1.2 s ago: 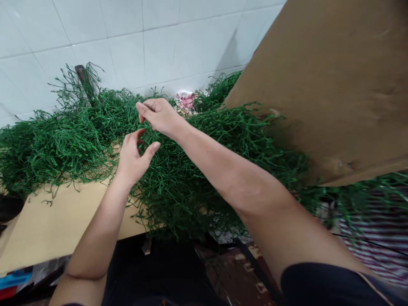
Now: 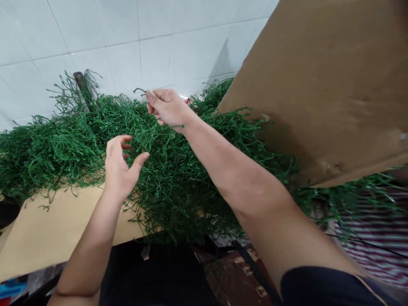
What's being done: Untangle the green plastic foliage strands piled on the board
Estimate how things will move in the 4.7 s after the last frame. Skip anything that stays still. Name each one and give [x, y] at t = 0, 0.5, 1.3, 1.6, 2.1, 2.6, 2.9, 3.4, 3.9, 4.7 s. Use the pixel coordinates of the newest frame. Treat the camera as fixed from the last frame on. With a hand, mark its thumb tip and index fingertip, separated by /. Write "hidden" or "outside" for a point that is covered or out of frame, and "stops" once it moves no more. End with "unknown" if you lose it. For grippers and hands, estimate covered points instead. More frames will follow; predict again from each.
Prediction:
small green plastic foliage tangle: [150, 136] [148, 134] [148, 134] [57, 169] hidden hidden hidden hidden hidden hidden
large green plastic foliage tangle: hidden hidden hidden hidden hidden hidden hidden [147, 146] [147, 143] [113, 33]
left hand: [153, 156]/[137, 138] [150, 162]/[151, 175] [145, 167]/[136, 153] [131, 171]/[125, 165] [118, 184]/[120, 183] [120, 197]/[122, 190] [128, 200]/[126, 190] [127, 185]/[124, 176] [125, 177]/[123, 173] [128, 144]/[119, 131]
right hand: [138, 87]/[148, 111] [146, 81]/[152, 104] [150, 59]/[149, 92] [62, 119]/[74, 139] [88, 198]/[97, 195] [147, 208]/[144, 195] [159, 213]/[156, 203] [163, 205]/[155, 191] [149, 134]/[153, 130] outside/[114, 34]

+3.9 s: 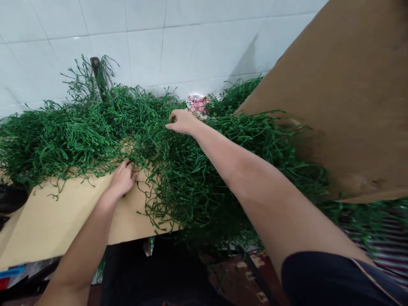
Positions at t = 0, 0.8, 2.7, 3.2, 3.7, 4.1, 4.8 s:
large green plastic foliage tangle: [163, 138] [155, 3] [163, 131] [159, 129] [152, 134] [159, 126] [150, 138]
green plastic foliage strand: hidden hidden hidden hidden [164, 151] [224, 195] hidden
left hand: [137, 172]/[134, 167] [146, 136]/[137, 122] [171, 189]/[168, 206] [164, 146]/[155, 139] [166, 160]/[170, 173] [214, 205]/[209, 191] [156, 141]/[149, 135]
right hand: [166, 128]/[170, 125] outside/[155, 5] [174, 93]/[180, 91] [158, 97]/[166, 98] [162, 107]/[168, 103] [176, 92]/[182, 86] [153, 133]/[159, 121]

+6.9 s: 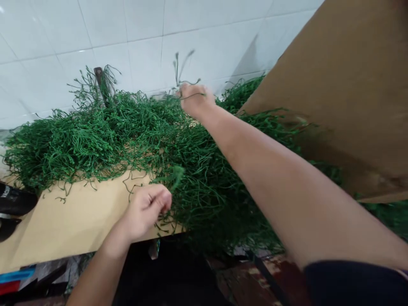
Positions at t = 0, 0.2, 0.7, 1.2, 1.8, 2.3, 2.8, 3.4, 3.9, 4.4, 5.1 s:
large green plastic foliage tangle: [153, 132] [155, 128] [154, 134] [152, 141] [148, 146] [151, 145] [146, 153] [148, 148] [156, 142] [155, 146] [156, 134]
green plastic foliage strand: [177, 177] [197, 178] [182, 164] hidden hidden hidden hidden hidden hidden hidden hidden
left hand: [181, 200]/[171, 219] [186, 187]/[186, 197] [184, 182]/[184, 179] [147, 138]/[138, 123] [178, 181]/[177, 175] [150, 151]/[146, 153] [148, 155]/[146, 159] [156, 172]/[156, 177] [187, 177]/[183, 179] [150, 142]/[153, 145] [191, 193]/[191, 188]

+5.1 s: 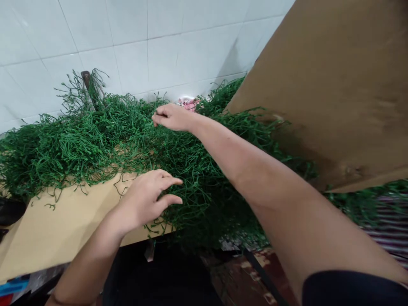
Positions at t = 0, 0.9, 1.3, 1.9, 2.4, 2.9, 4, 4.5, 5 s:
large green plastic foliage tangle: [145, 136] [142, 152] [146, 129] [133, 146] [131, 153] [150, 132] [139, 143] [133, 159] [136, 163]
left hand: [176, 194]/[177, 188] [142, 161]/[138, 176] [145, 187]/[142, 202] [120, 127]/[127, 130] [122, 130]/[124, 142] [185, 199]/[179, 190] [130, 146]/[129, 148] [131, 160]/[130, 161] [132, 157]/[128, 159]
right hand: [156, 116]/[160, 126] [139, 136]/[141, 139] [148, 107]/[148, 112] [135, 141]/[139, 141] [137, 143]/[135, 144] [155, 102]/[156, 112] [135, 112]/[143, 125] [132, 159]/[136, 151] [138, 158]/[137, 147]

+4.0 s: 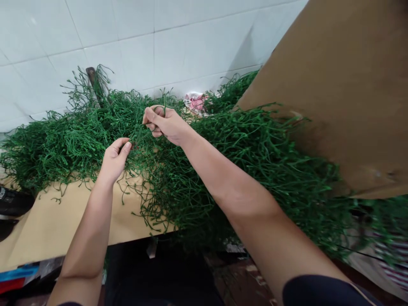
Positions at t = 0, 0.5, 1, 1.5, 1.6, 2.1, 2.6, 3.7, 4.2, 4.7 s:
large green plastic foliage tangle: [142, 140] [135, 156] [139, 160] [141, 159] [142, 159] [149, 143] [155, 139] [157, 139] [162, 139] [159, 135]
left hand: [133, 143]/[132, 145] [133, 157]/[133, 158] [135, 154]/[131, 156] [136, 155]/[136, 156] [135, 159]/[137, 159] [172, 182]/[176, 188] [147, 151]/[147, 141] [183, 179]/[173, 198] [165, 162]/[164, 170] [159, 152]/[145, 135]
right hand: [138, 108]/[146, 121] [135, 156]/[139, 148] [141, 156]/[140, 144] [139, 159]/[143, 156] [143, 153]/[145, 150] [157, 133]/[164, 138] [161, 124]/[162, 130] [167, 118]/[172, 127] [174, 114]/[173, 126] [171, 113]/[173, 125]

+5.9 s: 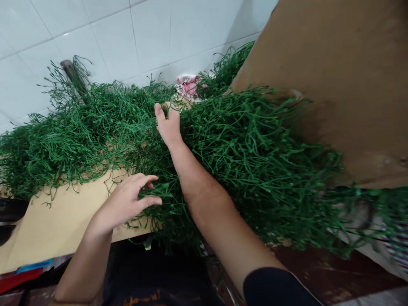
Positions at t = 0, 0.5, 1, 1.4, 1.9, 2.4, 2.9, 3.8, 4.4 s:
large green plastic foliage tangle: [143, 132] [135, 140] [134, 134] [141, 125] [129, 144] [129, 142] [122, 151] [119, 159] [111, 164]
green plastic foliage strand: hidden hidden [138, 157] [166, 187] hidden hidden hidden hidden hidden
left hand: [160, 195]/[157, 181] [139, 148]/[140, 152] [132, 171]/[131, 185] [151, 194]/[151, 186] [133, 146]/[135, 140] [129, 170]/[129, 182] [111, 163]/[113, 172] [118, 171]/[125, 174] [114, 167]/[119, 172]
right hand: [155, 103]/[160, 116] [129, 118]/[140, 129] [132, 101]/[140, 115] [144, 82]/[153, 101] [110, 127]/[128, 138] [131, 103]/[146, 115] [122, 129]/[145, 132] [107, 140]/[124, 145] [100, 158]/[122, 158]

